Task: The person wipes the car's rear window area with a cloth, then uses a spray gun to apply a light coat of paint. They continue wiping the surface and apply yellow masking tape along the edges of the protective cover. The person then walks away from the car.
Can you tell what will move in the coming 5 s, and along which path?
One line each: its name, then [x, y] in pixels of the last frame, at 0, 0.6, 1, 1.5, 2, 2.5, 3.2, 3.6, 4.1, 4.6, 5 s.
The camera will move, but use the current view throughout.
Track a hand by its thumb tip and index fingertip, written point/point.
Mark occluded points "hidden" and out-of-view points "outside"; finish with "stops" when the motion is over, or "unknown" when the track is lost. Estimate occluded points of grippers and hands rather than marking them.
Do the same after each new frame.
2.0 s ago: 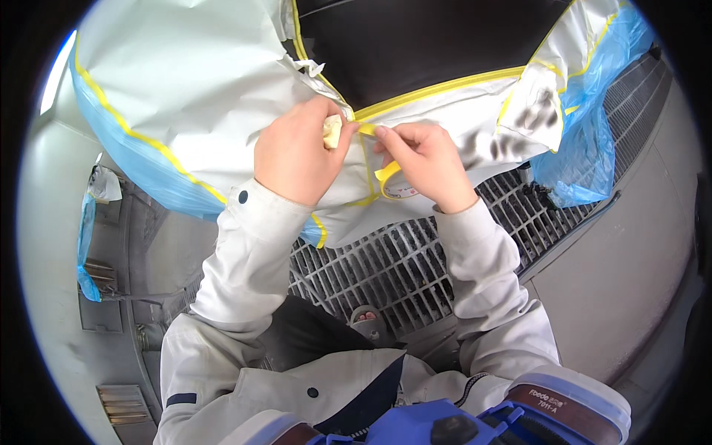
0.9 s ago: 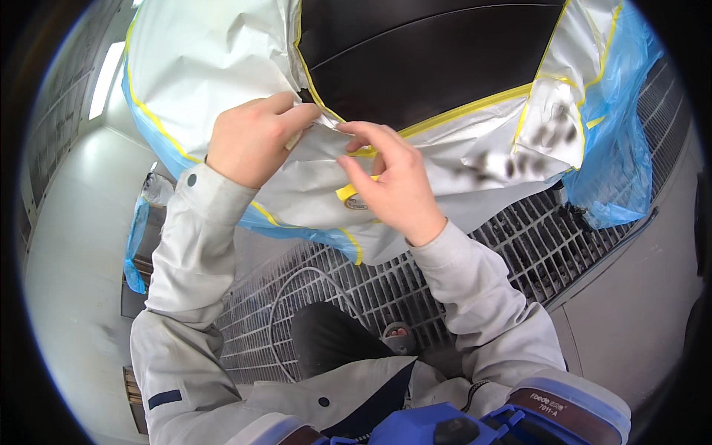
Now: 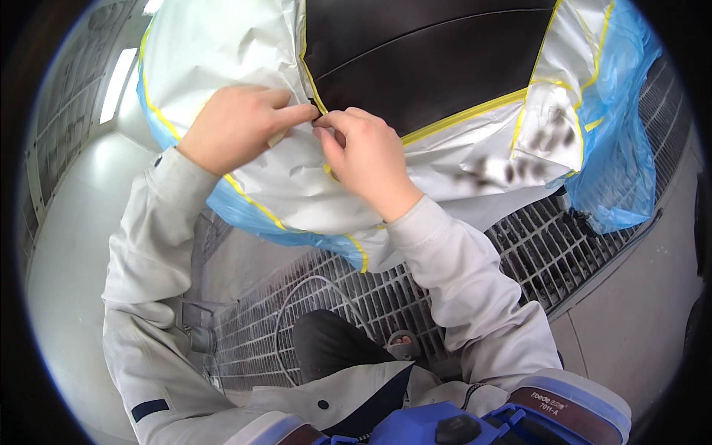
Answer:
yellow masking tape roll: [332, 171] [327, 164] [340, 189] [349, 175] [354, 168] [338, 172] [368, 190] [349, 184] [360, 177] [353, 180] [368, 186]
pale yellow cloth: [277, 137] [287, 105] [287, 117] [282, 140] [272, 104] [256, 135] [240, 174] [298, 173] [293, 92] [234, 156] [228, 159]
left hand: [287, 131]/[306, 114] [300, 111]/[298, 96] [314, 114]/[304, 97] [310, 140]/[301, 134] [279, 94]/[266, 88] [285, 161]/[310, 115] [299, 172]/[328, 130] [331, 183]/[334, 162] [293, 115]/[291, 84] [294, 143]/[319, 100] [293, 145]/[326, 111]
right hand: [322, 133]/[322, 128] [317, 127]/[332, 129] [341, 151]/[338, 146] [342, 165]/[341, 142] [331, 131]/[341, 141] [328, 138]/[333, 145] [381, 178]/[375, 149] [358, 209]/[360, 153] [347, 135]/[354, 147] [337, 144]/[341, 154] [358, 182]/[357, 172]

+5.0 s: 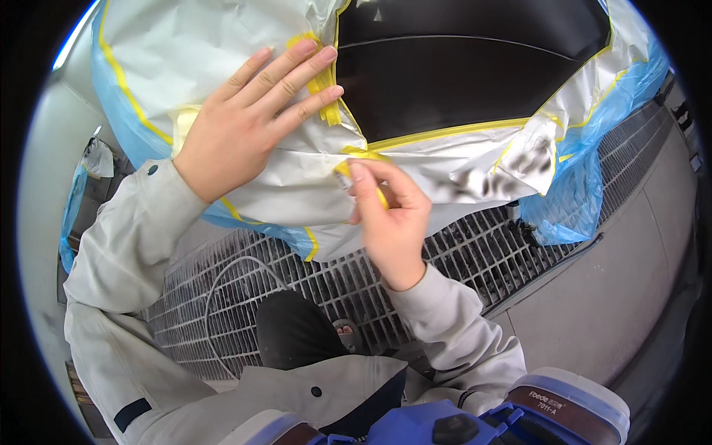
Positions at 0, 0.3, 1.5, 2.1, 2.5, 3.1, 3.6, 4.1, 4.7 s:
yellow masking tape roll: [360, 184] [365, 180] [331, 157] [399, 216] [440, 298] [454, 292] [459, 343] hidden hidden
pale yellow cloth: [186, 125] [197, 153] [193, 155] [334, 249] [398, 287] [390, 304] [348, 369] [367, 241] hidden
left hand: [273, 117]/[329, 84] [279, 165]/[325, 142] [287, 136]/[315, 89] [329, 241]/[360, 210] [425, 294]/[432, 277] [417, 277]/[419, 266] [380, 338]/[380, 327] [420, 267]/[426, 259] [633, 214]/[633, 211]
right hand: [349, 177]/[347, 165] [375, 176]/[364, 151] [327, 115]/[329, 128] [412, 227]/[403, 211] [457, 309]/[460, 265] [462, 297]/[467, 279] [457, 346]/[458, 340] unknown

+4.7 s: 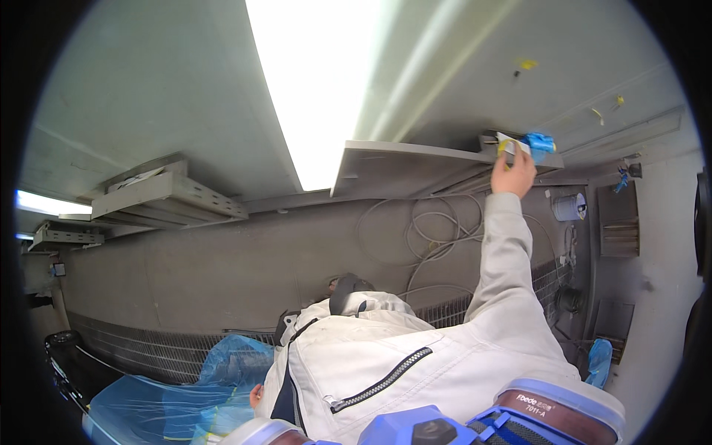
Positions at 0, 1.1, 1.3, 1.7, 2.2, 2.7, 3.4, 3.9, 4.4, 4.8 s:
pale yellow cloth: hidden [76, 314] [67, 329] [67, 347] [73, 350] hidden hidden hidden hidden [56, 332]
blue cloth: hidden [55, 271] [55, 271] [55, 271] [55, 271] [55, 271] [55, 271] [57, 270] [46, 283] [40, 294]
left hand: [260, 379]/[253, 376] [70, 316]/[71, 309] [69, 339]/[68, 332] [69, 361]/[69, 358] [71, 349]/[72, 351] [101, 356]/[105, 358] [73, 348]/[75, 349] [62, 327]/[64, 328] [59, 325]/[60, 325] [57, 330]/[58, 330]
right hand: [510, 152]/[516, 141] [73, 307]/[76, 308] [62, 320]/[65, 323] [68, 316]/[72, 317] [93, 247]/[95, 246] [63, 283]/[65, 280] [64, 275]/[66, 276] [63, 265]/[67, 264] [55, 278]/[55, 280] [47, 289]/[49, 290]

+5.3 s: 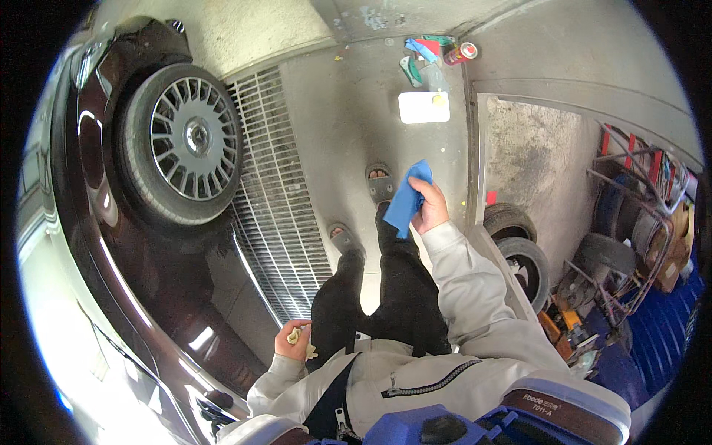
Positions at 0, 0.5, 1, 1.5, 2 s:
pale yellow cloth: [298, 338] [284, 379] [357, 410] [361, 373] [367, 375]
blue cloth: [407, 199] [417, 130] [432, 140] [371, 301] [342, 397]
rectangular red metal can with yellow cap: [424, 107] [424, 108] [428, 114] [355, 258] [337, 373]
left hand: [307, 327]/[307, 322] [287, 366]/[286, 365] [354, 401]/[355, 402] [352, 364]/[355, 358] [344, 376]/[349, 367]
right hand: [413, 176]/[405, 173] [418, 118]/[420, 107] [429, 124]/[431, 118] [383, 274]/[376, 266] [354, 376]/[353, 370]

